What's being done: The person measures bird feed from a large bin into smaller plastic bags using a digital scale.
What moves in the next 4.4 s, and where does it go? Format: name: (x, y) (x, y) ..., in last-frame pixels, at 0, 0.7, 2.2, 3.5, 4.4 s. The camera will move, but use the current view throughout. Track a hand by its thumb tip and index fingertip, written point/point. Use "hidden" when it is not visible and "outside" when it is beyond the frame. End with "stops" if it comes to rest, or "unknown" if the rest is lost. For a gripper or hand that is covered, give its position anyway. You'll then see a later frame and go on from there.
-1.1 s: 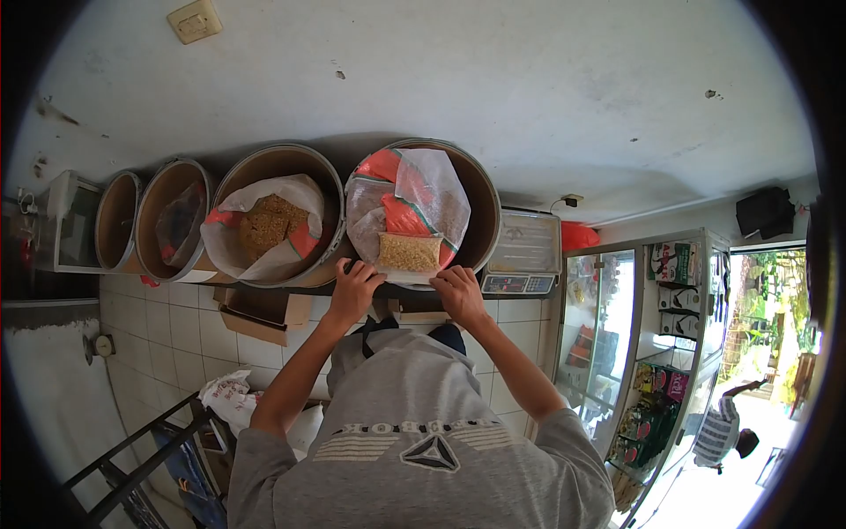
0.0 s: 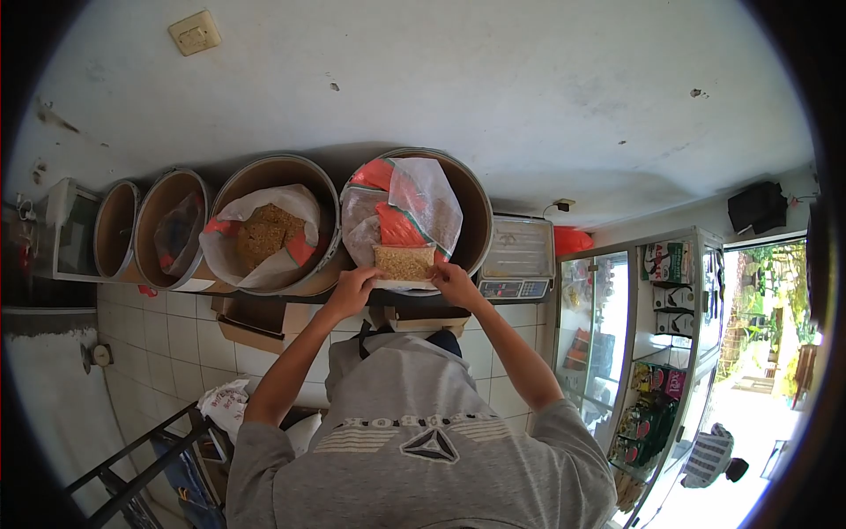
left hand: (376, 284)/(381, 276) (379, 284)/(383, 277) (379, 248)/(379, 243) stops
right hand: (438, 279)/(431, 275) (432, 285)/(425, 278) (429, 251)/(427, 249) (431, 242)/(433, 246) (435, 250)/(433, 245)

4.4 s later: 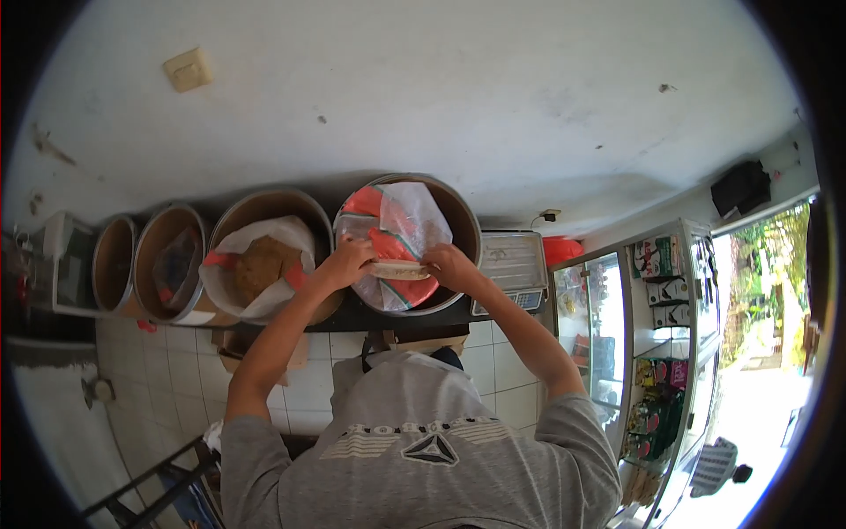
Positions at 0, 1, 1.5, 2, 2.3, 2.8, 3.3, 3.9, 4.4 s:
small clear plastic bag of bird feed: (399, 271) (402, 273) (402, 276) (407, 282) (463, 319) (506, 438) (519, 516) outside (600, 508)
left hand: (374, 269)/(373, 264) (378, 263)/(379, 259) (380, 274)/(380, 268) (381, 272)/(379, 266) (445, 291)/(438, 301) (516, 410)/(509, 412) (543, 500)/(533, 500) (580, 522)/(571, 522) (615, 498)/(612, 499)
right hand: (428, 269)/(425, 265) (426, 274)/(427, 269) (423, 270)/(425, 275) (439, 288)/(440, 286) (498, 319)/(489, 322) (534, 444)/(522, 443) outside/(523, 524) outside (602, 518)/(601, 513)

